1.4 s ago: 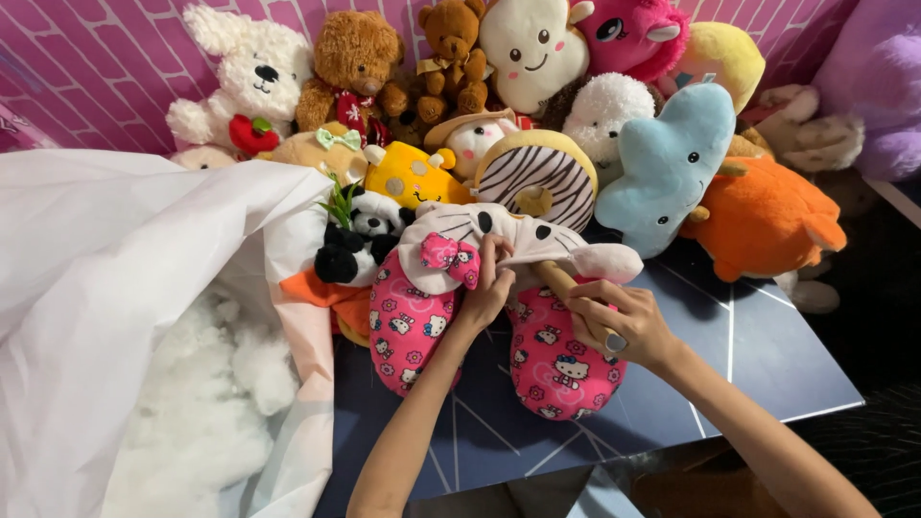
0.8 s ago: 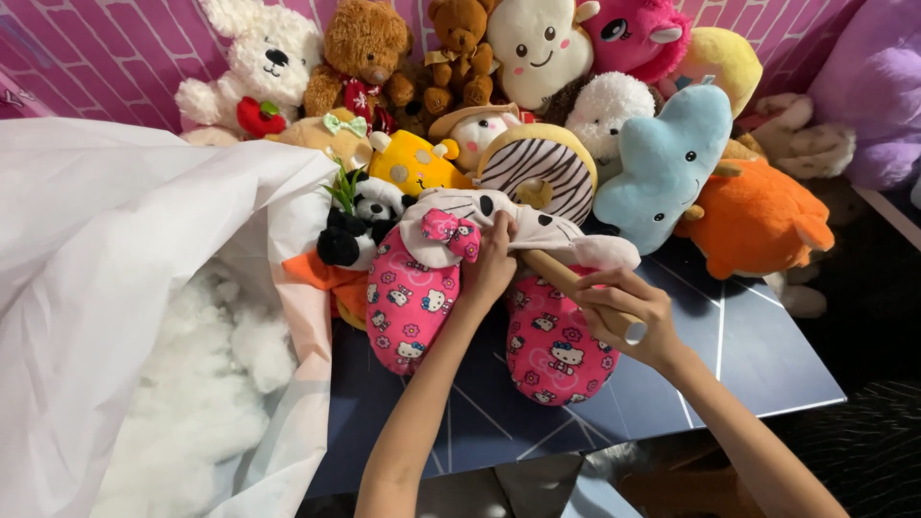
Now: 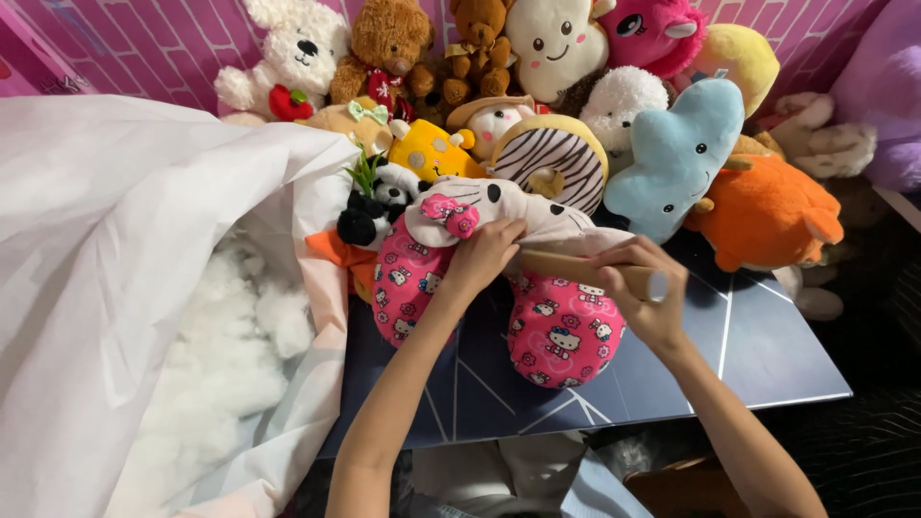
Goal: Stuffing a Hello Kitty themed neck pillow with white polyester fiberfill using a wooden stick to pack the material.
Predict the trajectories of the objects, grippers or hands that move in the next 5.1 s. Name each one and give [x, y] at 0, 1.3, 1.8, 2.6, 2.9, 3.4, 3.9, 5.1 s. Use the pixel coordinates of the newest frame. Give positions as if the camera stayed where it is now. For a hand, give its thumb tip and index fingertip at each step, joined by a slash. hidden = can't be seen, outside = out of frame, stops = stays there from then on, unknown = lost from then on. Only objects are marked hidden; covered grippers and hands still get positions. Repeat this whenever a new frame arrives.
wooden stick: [590, 272] [558, 258] [565, 254] [609, 251] [639, 235] [620, 256] [597, 268] [597, 250]
left hand: [515, 248]/[527, 229] [518, 237]/[526, 230] [516, 236]/[524, 234] [494, 245]/[517, 216] [479, 235]/[520, 200] [513, 269]/[527, 216] [552, 225]/[553, 229] [550, 222]/[549, 219]
right hand: [598, 268]/[595, 265] [549, 252]/[549, 254] [558, 246]/[559, 251] [609, 244]/[606, 248] [655, 219]/[649, 224] [623, 253]/[620, 251] [589, 277]/[582, 270] [586, 262]/[578, 253]

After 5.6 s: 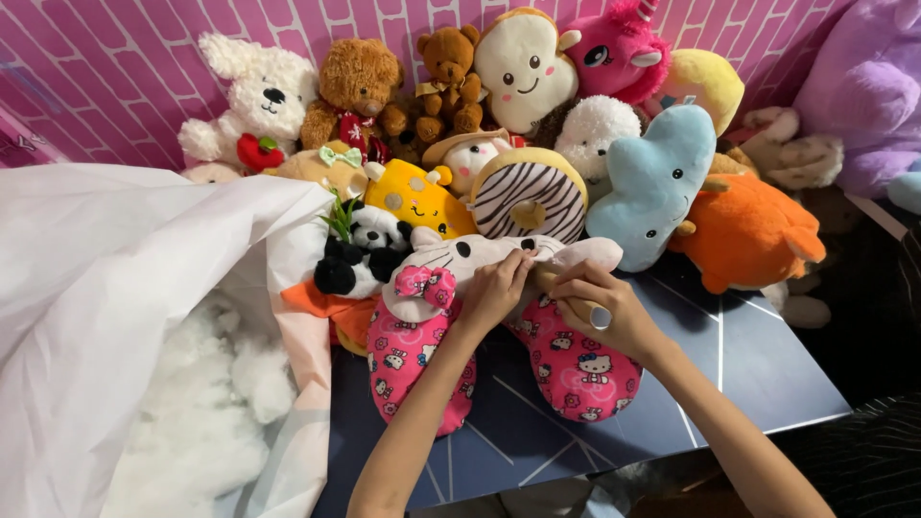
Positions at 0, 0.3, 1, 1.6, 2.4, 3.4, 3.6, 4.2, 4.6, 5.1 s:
wooden stick: [573, 298] [583, 292] [582, 294] [573, 317] [573, 299] [553, 301] [576, 310] [581, 310] [590, 315] [555, 312]
left hand: [536, 260]/[533, 264] [533, 259]/[536, 258] [526, 266]/[533, 261] [514, 281]/[514, 266] [514, 287]/[514, 281] [506, 298]/[510, 282] [493, 300]/[512, 285] [504, 292]/[506, 279] [505, 283]/[506, 272] [503, 292]/[506, 275]
right hand: [557, 301]/[550, 298] [573, 302]/[566, 299] [574, 303]/[566, 298] [572, 329]/[562, 326] [561, 306]/[552, 298] [543, 300]/[543, 295] [585, 309]/[578, 304] [578, 319]/[572, 313] [592, 327]/[587, 320] [547, 324]/[540, 318]

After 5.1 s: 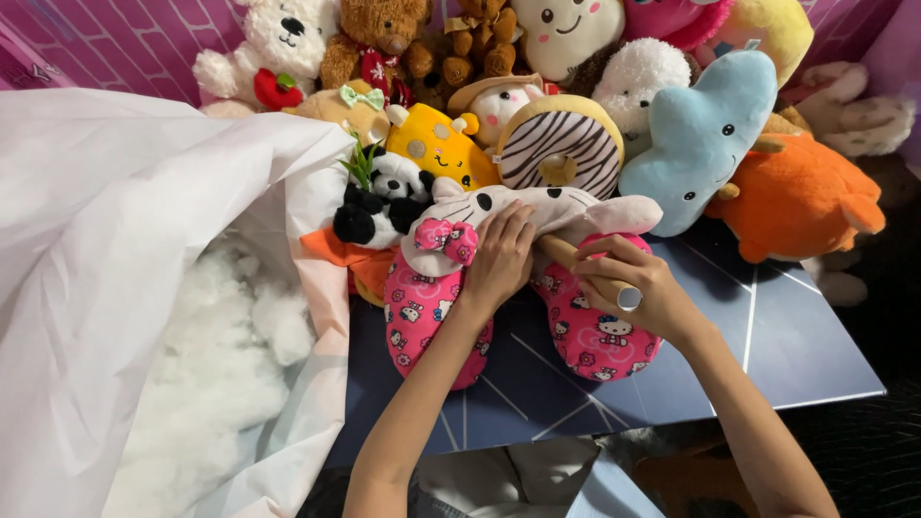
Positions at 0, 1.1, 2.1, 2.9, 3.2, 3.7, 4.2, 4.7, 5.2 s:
wooden stick: [587, 269] [621, 248] [636, 257] [627, 251] [610, 246] [602, 249] [610, 258] [618, 252] [597, 243]
left hand: [527, 249]/[532, 231] [537, 237]/[537, 234] [535, 235]/[547, 222] [539, 235]/[539, 236] stops
right hand: [577, 282]/[571, 275] [608, 257]/[601, 251] [641, 262]/[635, 258] [622, 253]/[616, 253] [592, 245]/[586, 246] [584, 250]/[582, 251] [602, 263]/[595, 260] [611, 236]/[613, 244] [583, 228]/[588, 240]

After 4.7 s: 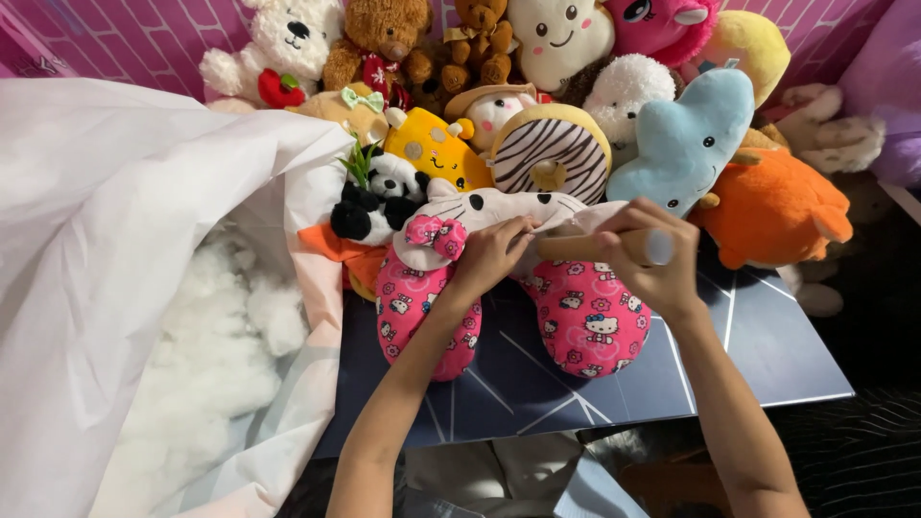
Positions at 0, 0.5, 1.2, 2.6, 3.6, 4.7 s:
wooden stick: [600, 248] [581, 239] [565, 264] [543, 271] [553, 269] [545, 263]
left hand: [534, 236]/[534, 234] [534, 232]/[533, 231] [496, 263]/[534, 218] [509, 239]/[538, 214] [517, 234]/[537, 212] [498, 246]/[535, 211]
right hand: [594, 232]/[596, 241] [569, 225]/[574, 236] [553, 256]/[556, 263] [529, 281]/[527, 272] [538, 280]/[533, 272] [532, 272]/[527, 264]

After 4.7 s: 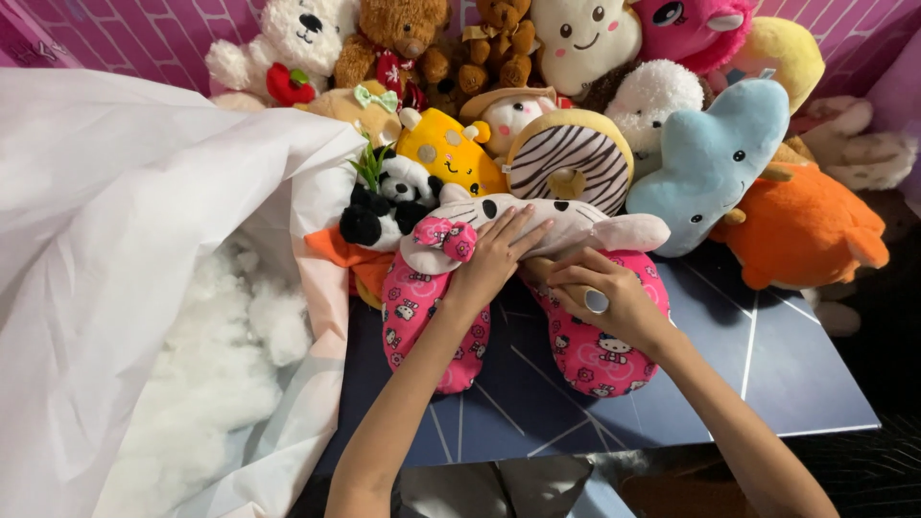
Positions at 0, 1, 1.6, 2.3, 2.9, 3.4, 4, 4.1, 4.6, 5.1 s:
pink Hello Kitty neck pillow: [524, 243] [525, 245] [525, 250] [530, 246] [533, 252] [533, 256] [537, 262] [533, 261] [528, 256] [527, 246]
wooden stick: [567, 283] [563, 263] [638, 268] [623, 293] [640, 278] [625, 294] [684, 300] [640, 296] [621, 305] [608, 299]
left hand: [511, 257]/[553, 223] [512, 258]/[554, 224] [517, 258]/[554, 223] [571, 242]/[578, 230] [569, 245]/[577, 237] [570, 248]/[571, 249] [520, 265]/[529, 246] [515, 274]/[523, 257] [530, 266]/[532, 249] [530, 264]/[527, 255]
right hand: [552, 293]/[547, 285] [544, 261]/[552, 259] [636, 263]/[633, 258] [612, 303]/[609, 302] [625, 283]/[621, 273] [609, 305]/[602, 296] [689, 301]/[684, 294] [639, 298]/[638, 292] [615, 313]/[612, 307] [599, 316]/[596, 310]

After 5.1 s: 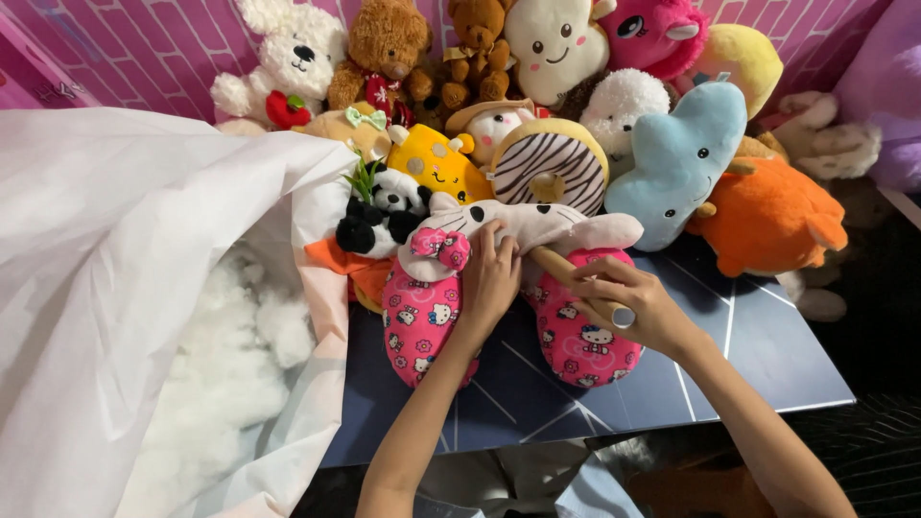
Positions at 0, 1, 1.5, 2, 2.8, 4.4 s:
pink Hello Kitty neck pillow: [512, 245] [514, 247] [513, 246] [515, 250] [519, 252] [473, 260]
wooden stick: [580, 285] [607, 264] [594, 260] [602, 251] [675, 296] [645, 310]
left hand: [516, 261]/[512, 253] [527, 254]/[522, 246] [546, 243]/[545, 237] [543, 241]/[539, 241] [524, 260]/[525, 248] outside
right hand: [573, 301]/[570, 296] [598, 277]/[598, 273] [580, 267]/[579, 264] [595, 244]/[597, 245] [668, 303]/[672, 290] [662, 220]/[653, 214]

